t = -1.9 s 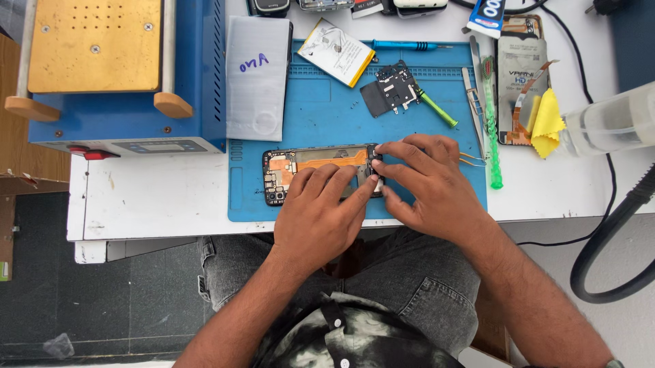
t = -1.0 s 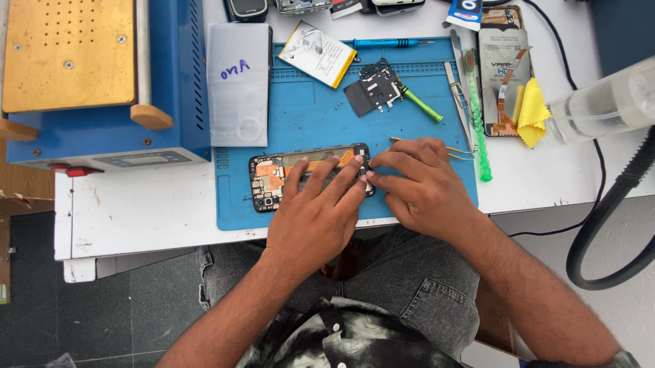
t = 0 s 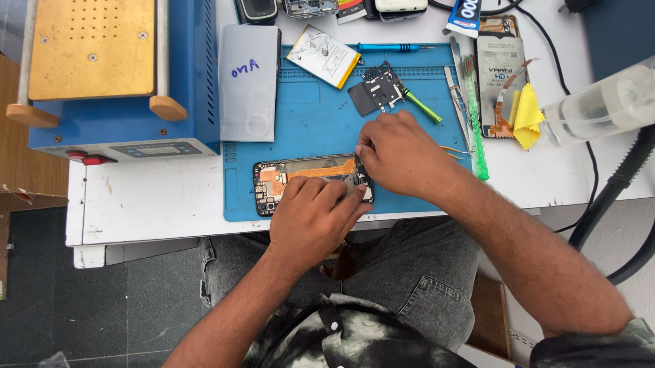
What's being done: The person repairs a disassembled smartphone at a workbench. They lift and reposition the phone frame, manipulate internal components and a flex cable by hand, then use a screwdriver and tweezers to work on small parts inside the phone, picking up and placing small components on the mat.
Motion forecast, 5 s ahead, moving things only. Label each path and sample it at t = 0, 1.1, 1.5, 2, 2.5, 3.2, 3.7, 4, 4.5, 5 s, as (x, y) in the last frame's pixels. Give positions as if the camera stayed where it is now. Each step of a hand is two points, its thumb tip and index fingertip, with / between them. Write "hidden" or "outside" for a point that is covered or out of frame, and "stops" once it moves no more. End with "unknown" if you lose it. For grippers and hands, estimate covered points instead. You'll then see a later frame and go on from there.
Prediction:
open smartphone frame with orange flex cable: (312, 182) (312, 181) (341, 140) (341, 170) (329, 179) (330, 180) (334, 174) (345, 164) (319, 157) (317, 161)
small black loudspeaker module: (364, 180) (365, 177) (390, 175) (350, 202) (346, 213) (345, 212) (344, 212) (344, 212) (323, 213) (322, 202)
left hand: (366, 210)/(359, 189) (358, 206)/(361, 187) (370, 197)/(374, 184) (317, 192)/(323, 195) (324, 216)/(335, 205) (346, 220)/(353, 222) (356, 230)/(356, 228) (325, 234)/(270, 155) (278, 184)/(327, 158) (277, 181)/(321, 152)
right hand: (359, 147)/(365, 146) (357, 155)/(350, 152) (418, 150)/(399, 134) (372, 199)/(384, 188) (366, 199)/(368, 200) (361, 225)/(367, 214) (368, 229)/(369, 226) (372, 211)/(378, 212) (353, 227)/(353, 205) (359, 207)/(356, 193)

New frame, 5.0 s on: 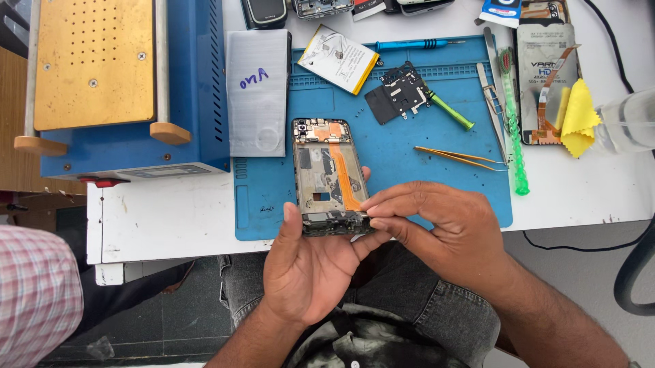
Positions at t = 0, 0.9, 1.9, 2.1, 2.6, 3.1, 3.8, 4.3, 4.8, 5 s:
open smartphone frame with orange flex cable: (330, 176) (328, 176) (327, 168) (322, 172) (322, 176) (321, 177) stops
small black loudspeaker module: (336, 222) (338, 224) (410, 175) (421, 174) (411, 170) (394, 185) (395, 177) stops
left hand: (284, 202)/(336, 164) (281, 216)/(334, 163) (318, 243)/(335, 161) (322, 260)/(336, 165) (322, 265)/(340, 171) (319, 265)/(342, 173) (327, 270)/(333, 186) (346, 265)/(352, 178) (348, 270)/(352, 181) (353, 273)/(355, 182)
right hand: (377, 227)/(374, 212) (381, 231)/(380, 215) (435, 197)/(432, 177) (444, 197)/(443, 177) (439, 187)/(437, 172) (412, 193)/(410, 181) (397, 259)/(403, 237) (391, 258)/(389, 255) (388, 262)/(392, 247) (389, 264)/(393, 251)

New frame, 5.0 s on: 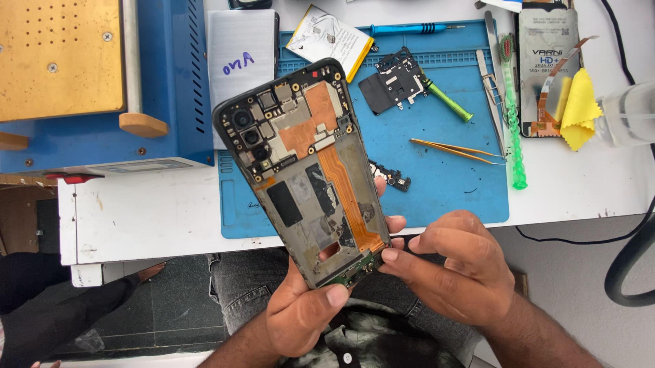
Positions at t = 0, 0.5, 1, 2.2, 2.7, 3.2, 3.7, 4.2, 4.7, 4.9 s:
open smartphone frame with orange flex cable: (305, 179) (314, 184) (317, 171) (293, 167) (319, 164) (327, 159) (342, 157) (350, 157) (337, 155) (344, 162)
small black loudspeaker module: (389, 177) (389, 177) (389, 177) (385, 180) (363, 221) (339, 229) (346, 224) (360, 234) (370, 242) (373, 247)
left hand: (344, 283)/(346, 183) (355, 294)/(366, 225) (322, 253)/(337, 170) (288, 223)/(307, 162) (292, 207)/(334, 166) (300, 204)/(343, 176) (326, 213)/(333, 164) (349, 228)/(339, 170) (354, 245)/(348, 201) (355, 251)/(347, 204)
right hand: (382, 267)/(387, 256) (379, 266)/(389, 250) (424, 207)/(429, 175) (410, 189)/(413, 180) (383, 244)/(388, 237) (375, 246)/(357, 230) (369, 240)/(360, 223) (385, 234)/(374, 235) (410, 249)/(400, 225) (408, 252)/(411, 238)

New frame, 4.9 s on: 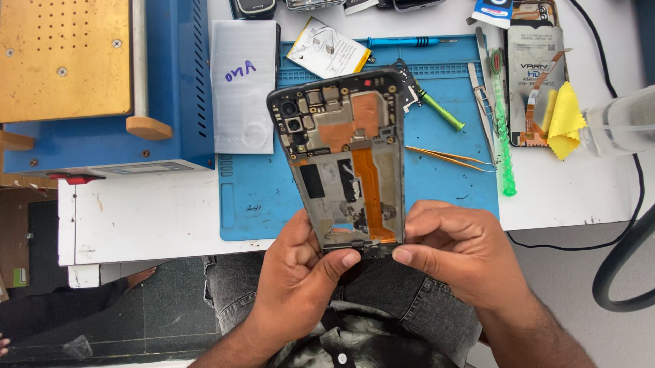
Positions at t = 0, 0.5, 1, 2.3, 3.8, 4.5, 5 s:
open smartphone frame with orange flex cable: (342, 170) (378, 171) (372, 186) (353, 201) (351, 207) (348, 212) (336, 168)
small black loudspeaker module: (368, 250) (374, 253) (373, 256) (367, 248) (382, 263) (366, 274) (358, 224)
left hand: (351, 255)/(344, 210) (361, 255)/(360, 208) (360, 250)/(335, 169) (343, 243)/(337, 257) (361, 260)/(376, 261) (337, 283)/(365, 248) (347, 245)/(344, 219)
right hand: (403, 257)/(406, 244) (398, 251)/(404, 250) (398, 244)/(379, 227) (389, 279)/(421, 230) (386, 254)/(392, 263) (376, 298)/(384, 255) (373, 242)/(371, 213)

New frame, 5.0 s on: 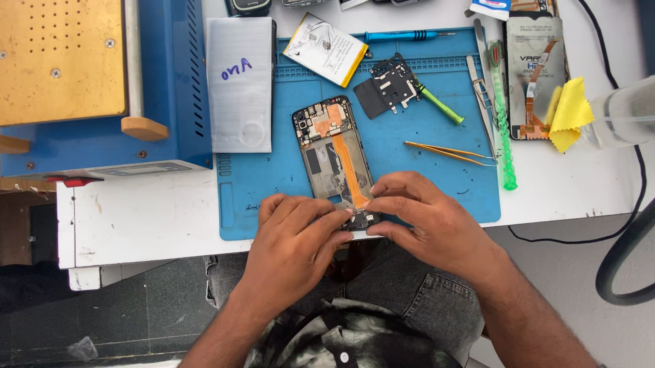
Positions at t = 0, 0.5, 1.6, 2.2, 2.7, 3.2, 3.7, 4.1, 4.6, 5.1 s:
open smartphone frame with orange flex cable: (336, 164) (333, 151) (329, 148) (327, 150) (325, 149) (324, 150) (329, 151) (330, 152) stops
small black loudspeaker module: (359, 220) (362, 199) (408, 169) (410, 196) stops
left hand: (348, 240)/(345, 215) (356, 225)/(352, 200) (358, 224)/(349, 187) (353, 219)/(344, 194) (351, 215)/(344, 192) (357, 212)/(343, 196) (359, 216)/(346, 203) (360, 218)/(347, 202) (362, 216)/(349, 199) (355, 193)/(354, 179)
right hand: (374, 237)/(371, 208) (380, 212)/(373, 191) (440, 141)/(442, 132) (383, 203)/(375, 190) (380, 209)/(373, 190) (384, 200)/(372, 184) (390, 199)/(374, 181) (414, 194)/(381, 157) (409, 194)/(384, 155) (384, 197)/(375, 166)

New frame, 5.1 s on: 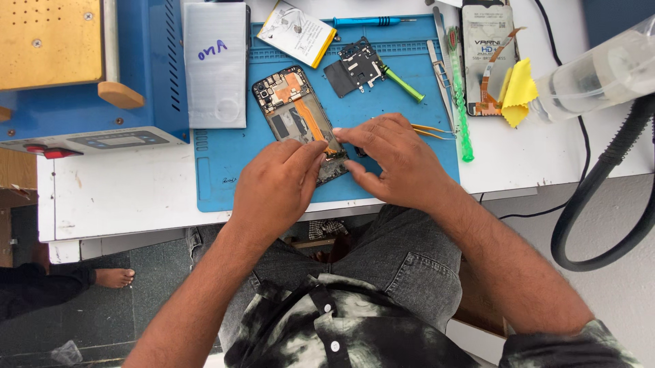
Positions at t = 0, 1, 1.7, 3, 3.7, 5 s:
tiny black U-shaped gasket: hidden (348, 144) hidden (358, 164) (364, 171) hidden
left hand: (322, 159)/(321, 146) (329, 175)/(325, 160) (330, 172)/(326, 158) (335, 170)/(326, 155) (327, 161)/(320, 155) (330, 167)/(323, 156)
right hand: (351, 165)/(339, 133) (354, 150)/(358, 143) (369, 169)/(364, 143) (368, 161)/(364, 140) (377, 170)/(378, 159) (379, 195)/(376, 184)

